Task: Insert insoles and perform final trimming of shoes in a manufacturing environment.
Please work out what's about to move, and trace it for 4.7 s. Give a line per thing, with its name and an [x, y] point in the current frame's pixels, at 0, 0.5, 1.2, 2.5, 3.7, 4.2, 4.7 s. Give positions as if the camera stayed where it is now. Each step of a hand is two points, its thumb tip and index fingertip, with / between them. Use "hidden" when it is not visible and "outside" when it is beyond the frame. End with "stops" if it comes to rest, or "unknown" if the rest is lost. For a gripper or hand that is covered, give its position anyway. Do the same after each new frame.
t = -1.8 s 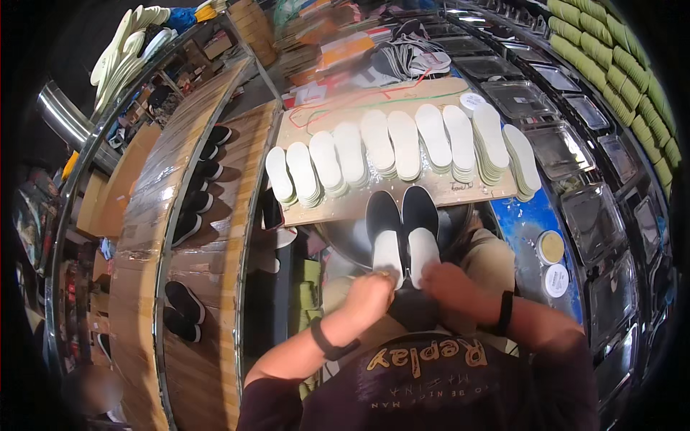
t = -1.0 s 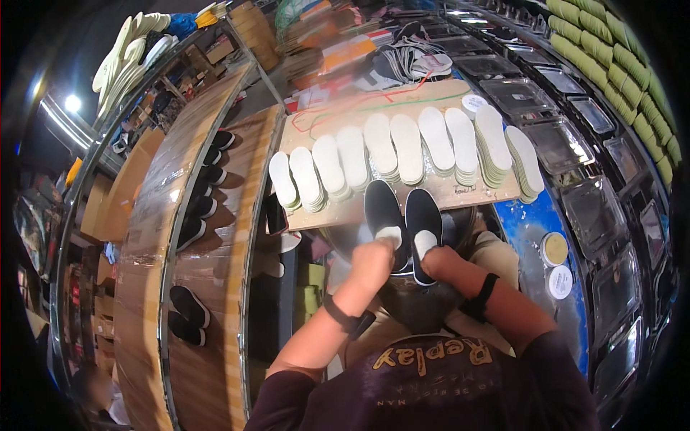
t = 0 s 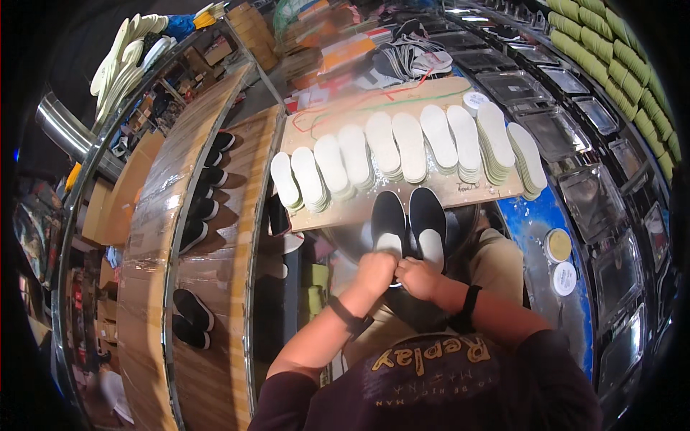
pair of black slip-on shoes: [408, 234] [411, 233] [198, 95] hidden hidden hidden hidden
white and green insole: [430, 247] [430, 244] [208, 95] hidden hidden hidden hidden
left hand: [390, 266]/[388, 266] [425, 289]/[422, 266] [224, 113]/[209, 115] [390, 285]/[394, 263] [388, 280]/[387, 261] [404, 275]/[401, 274] [400, 279]/[398, 268]
right hand: [403, 280]/[399, 277] [431, 278]/[431, 272] [494, 273]/[494, 269] [613, 381]/[618, 377] [589, 384]/[594, 388] [591, 387]/[590, 394] [593, 378]/[593, 383]

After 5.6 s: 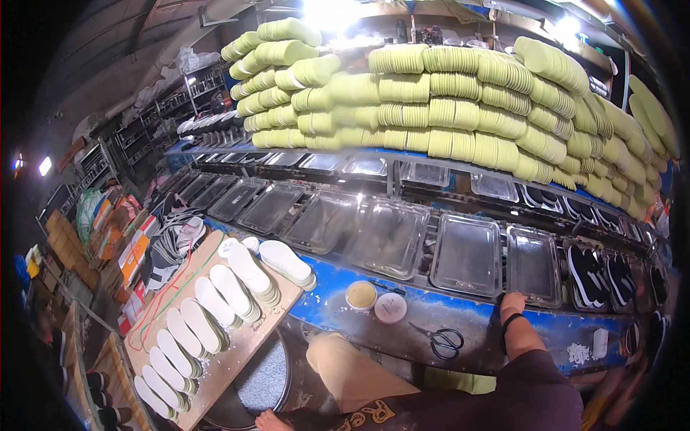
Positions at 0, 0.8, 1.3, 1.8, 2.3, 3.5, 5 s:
pair of black slip-on shoes: [588, 277] [588, 277] [585, 264] [582, 270] [555, 264] [252, 386] [245, 429]
black scissors: [440, 340] [440, 340] [440, 340] [440, 340] [440, 340] hidden [270, 380]
left hand: [282, 419]/[272, 410] [277, 415]/[272, 410] [273, 416]/[264, 410] [276, 416]/[262, 409] [280, 419]/[268, 411] [268, 381]/[267, 388] [246, 416]/[254, 408]
right hand: [512, 298]/[519, 294] [506, 296]/[507, 300] [585, 290]/[586, 286] [593, 292]/[596, 291] [546, 270]/[559, 268] [405, 318]/[406, 318] [281, 393]/[289, 377]

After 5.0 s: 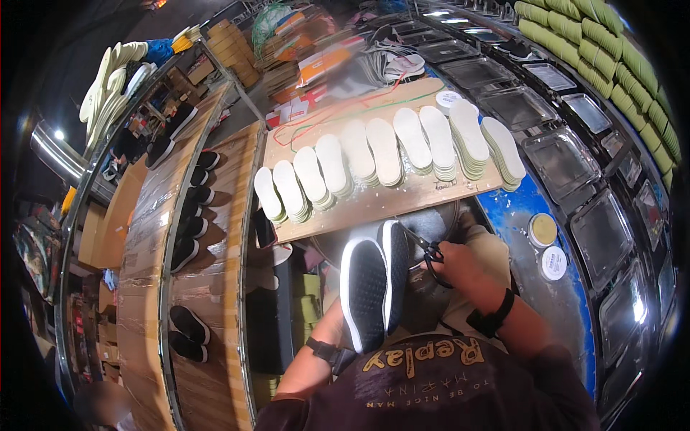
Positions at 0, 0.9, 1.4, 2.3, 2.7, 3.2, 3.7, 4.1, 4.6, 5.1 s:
pair of black slip-on shoes: [373, 287] [393, 236] [400, 236] [400, 236] [400, 236] [398, 236] [404, 235] [397, 256] [224, 162] [228, 153]
black scissors: [425, 248] [545, 308] hidden hidden hidden hidden hidden hidden hidden hidden
white and green insole: [438, 136] [438, 136] [438, 133] [396, 135] [362, 265] [383, 257] [387, 247] [363, 269] [207, 176] hidden
white and green insole: hidden hidden hidden [503, 139] [450, 245] [418, 251] [423, 245] [403, 263] [225, 167] hidden
left hand: [375, 269]/[388, 265] [394, 245]/[389, 245] [462, 177]/[461, 174] [355, 161]/[356, 154] [341, 278]/[335, 282] [390, 282]/[390, 280] [414, 274]/[409, 252] [406, 305]/[393, 288] [215, 194]/[211, 193] [236, 280]/[230, 274]
right hand: [423, 267]/[441, 257] [544, 321]/[552, 309] [524, 219]/[526, 211] [538, 177]/[537, 167] [483, 250]/[482, 241] [425, 284]/[425, 282] [434, 270]/[438, 270] [473, 246]/[470, 242] [500, 261]/[497, 254] [501, 257]/[498, 249]

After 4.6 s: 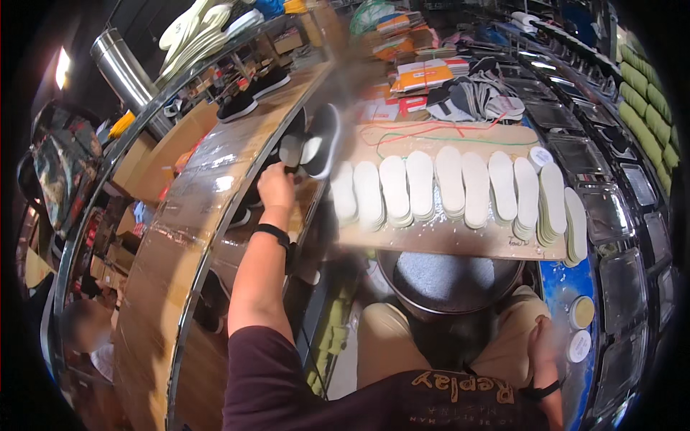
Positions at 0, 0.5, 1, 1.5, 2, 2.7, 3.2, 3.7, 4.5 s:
pair of black slip-on shoes: hidden hidden hidden hidden hidden hidden hidden [584, 325] [477, 293]
left hand: [293, 172]/[290, 170] [285, 266]/[280, 257] [231, 329]/[211, 312] [255, 286]/[248, 271] [337, 270]/[332, 259] [414, 304]/[417, 290] [413, 308]/[415, 299] [440, 322]/[444, 312] [463, 284]/[448, 289]
right hand: [539, 329]/[540, 322] [543, 325]/[543, 317] [544, 327]/[544, 318] [532, 327]/[532, 320] [554, 333]/[556, 329] unknown

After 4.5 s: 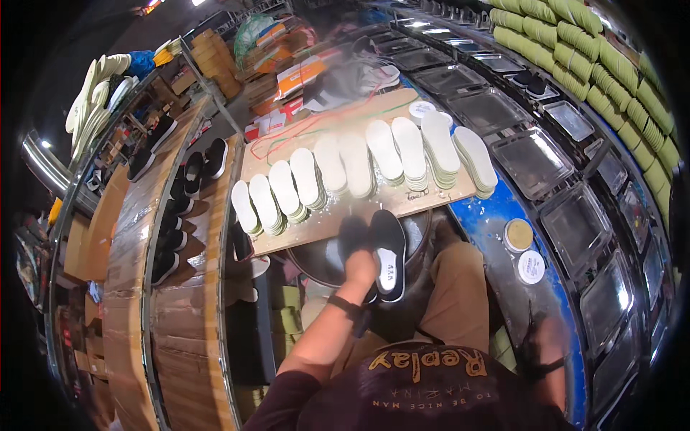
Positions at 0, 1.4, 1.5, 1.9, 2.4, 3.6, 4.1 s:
pair of black slip-on shoes: [374, 254] [320, 305] [320, 303] [304, 283] [330, 258] [181, 427] hidden
black scissors: [532, 336] [390, 290] [397, 293] [385, 308] [413, 299] [422, 293] [465, 289]
left hand: [379, 252]/[369, 263] [315, 315]/[314, 310] [312, 311]/[313, 305] [317, 281]/[328, 275] [342, 268]/[341, 267] [176, 388]/[171, 387] [346, 216]/[347, 225]
right hand: [534, 333]/[540, 327] [396, 307]/[419, 296] [401, 307]/[421, 296] [393, 325]/[409, 312] [416, 311]/[435, 303] [428, 307]/[445, 295] [460, 303]/[475, 299]

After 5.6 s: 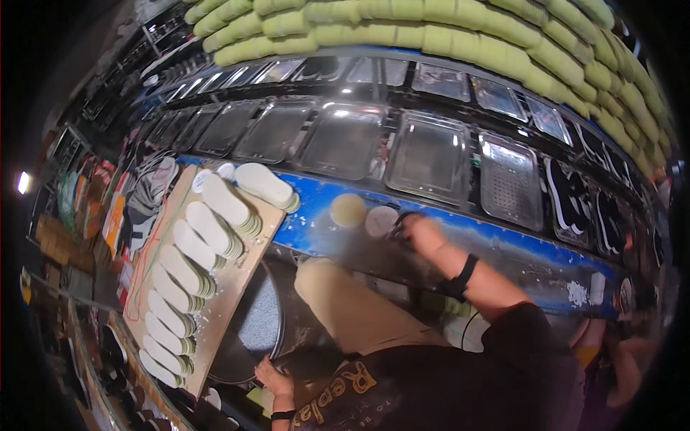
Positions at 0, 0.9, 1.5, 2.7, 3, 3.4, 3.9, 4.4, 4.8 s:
pair of black slip-on shoes: [568, 199] [547, 183] [234, 322] [244, 329] [247, 368] [263, 385] [235, 382] [243, 334] [254, 334]
black scissors: [400, 226] [347, 274] [308, 308] [280, 324] [255, 336] [267, 333] [368, 263] [428, 251] hidden
left hand: [287, 371]/[269, 355] [280, 371]/[268, 362] [269, 362]/[269, 355] [256, 338]/[258, 340] [257, 369]/[260, 363] [263, 388]/[264, 381] [234, 359]/[238, 355] [256, 338]/[253, 344] [220, 274]/[220, 276]
right hand: [409, 238]/[405, 230] [552, 188]/[557, 182] [307, 308]/[307, 301] [292, 332]/[284, 317] [264, 353]/[263, 331] [272, 348]/[280, 328] [378, 273]/[379, 257] [436, 259]/[437, 250] [251, 255]/[253, 252]

